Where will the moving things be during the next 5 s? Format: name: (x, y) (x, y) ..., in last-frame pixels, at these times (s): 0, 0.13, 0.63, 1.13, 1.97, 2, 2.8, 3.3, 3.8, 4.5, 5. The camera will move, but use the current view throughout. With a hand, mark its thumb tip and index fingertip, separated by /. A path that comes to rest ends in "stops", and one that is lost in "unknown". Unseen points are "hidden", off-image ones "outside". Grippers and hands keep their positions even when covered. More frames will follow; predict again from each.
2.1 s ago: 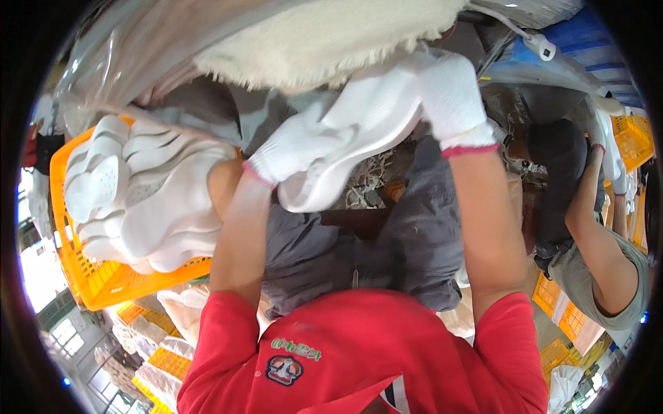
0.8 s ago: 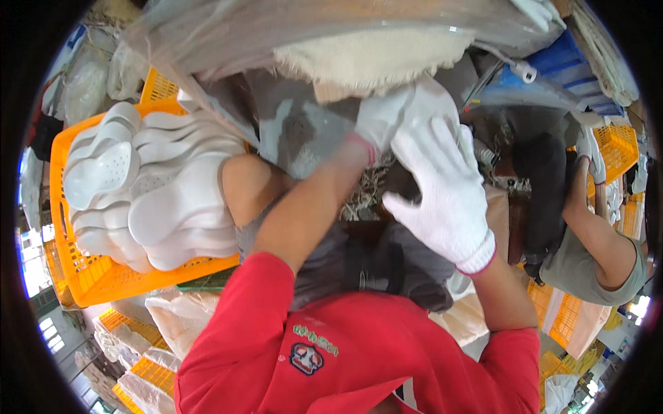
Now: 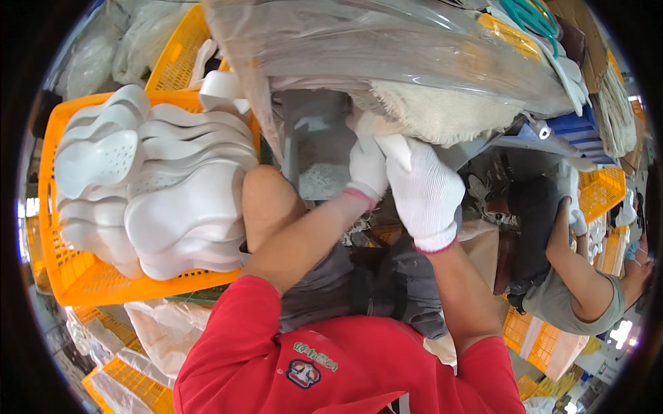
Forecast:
white shoe sole: (392, 145) (379, 142) (388, 187) (382, 158) (411, 207) (410, 202) hidden hidden hidden hidden hidden
white shoe sole: (184, 205) (184, 205) (184, 205) (184, 205) (184, 205) (184, 205) (146, 185) (178, 207) (176, 186) (469, 214) (432, 143)
left hand: (367, 124)/(382, 128) (363, 128)/(391, 129) (371, 118)/(397, 128) (395, 136)/(394, 135) (363, 129)/(387, 130) (364, 128)/(386, 128) (152, 218)/(125, 175) (185, 195)/(184, 162) (194, 188)/(208, 153) (381, 176)/(403, 188) (404, 132)/(398, 117)
right hand: (394, 157)/(396, 147) (377, 168)/(373, 149) (368, 225)/(377, 193) (373, 182)/(388, 155) (423, 213)/(420, 191) (425, 208)/(422, 187) (444, 260)/(450, 237) (387, 268)/(385, 247) (375, 279)/(368, 260) (501, 255)/(502, 240) (457, 160)/(462, 137)

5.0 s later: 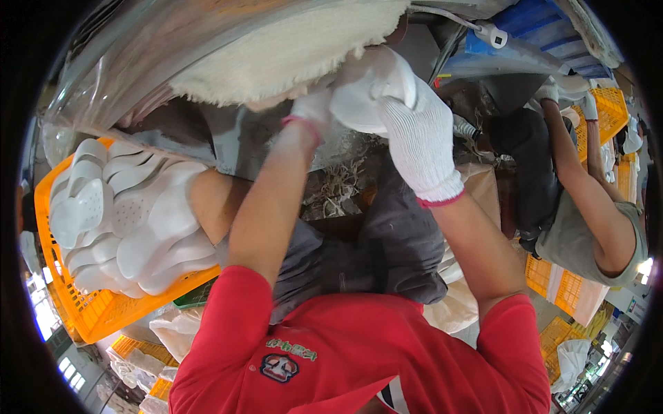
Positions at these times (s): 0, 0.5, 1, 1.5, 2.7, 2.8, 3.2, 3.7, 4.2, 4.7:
white shoe sole: (371, 91) (330, 154) (378, 83) (370, 122) (314, 95) (360, 171) (329, 173) (305, 108) (337, 141) hidden
white shoe sole: (161, 223) (161, 223) (161, 223) (161, 223) (161, 223) (161, 223) (161, 223) (161, 223) (161, 223) (145, 245)
left hand: (347, 88)/(339, 74) (347, 126)/(341, 114) (354, 82)/(352, 66) (369, 94)/(356, 85) (306, 98)/(319, 90) (305, 97)/(335, 94) (288, 100)/(346, 101) (296, 99)/(323, 93) (311, 96)/(333, 94) (161, 231)/(153, 206)
right hand: (387, 101)/(389, 73) (351, 84)/(354, 80) (384, 88)/(423, 61) (362, 134)/(371, 79) (303, 130)/(296, 116) (313, 152)/(309, 128) (312, 198)/(325, 154) (293, 139)/(299, 110) (358, 198)/(353, 177) (443, 228)/(449, 199)

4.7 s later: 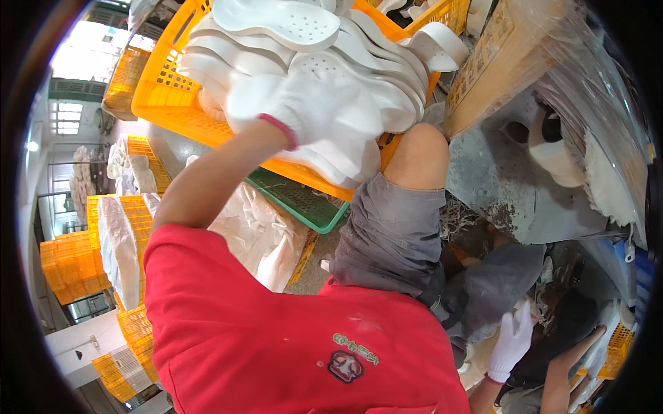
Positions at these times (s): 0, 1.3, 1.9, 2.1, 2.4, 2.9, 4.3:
white shoe sole: (306, 107) (512, 195) (563, 243) (544, 249) (562, 193) (538, 236) (509, 219)
left hand: (344, 117)/(358, 92) (513, 190)/(487, 155) (563, 215)/(560, 218) (547, 226)/(548, 227) (551, 184)/(549, 177) (552, 209)/(552, 198) (516, 145)/(544, 172)
right hand: (499, 324)/(517, 310) (573, 195)/(564, 197) (550, 276)/(580, 274) (545, 277)/(577, 278) (577, 220)/(595, 226) (555, 225)/(573, 207) (499, 229)/(524, 213)

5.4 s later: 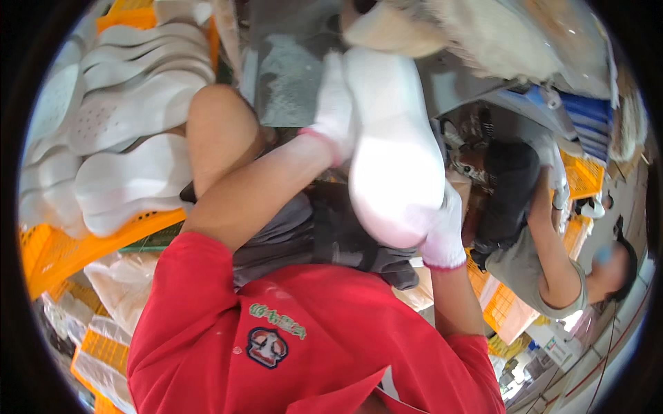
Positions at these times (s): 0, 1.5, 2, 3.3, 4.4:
white shoe sole: (135, 174) (129, 162) (330, 180) (415, 144) (439, 113)
left hand: (337, 57)/(385, 66) (143, 163)/(147, 136) (354, 180)/(356, 126) (421, 98)/(420, 101) (424, 73)/(421, 77)
right hand: (400, 188)/(397, 157) (368, 225)/(365, 196) (433, 204)/(429, 172) (442, 95)/(446, 85) (451, 155)/(446, 117)

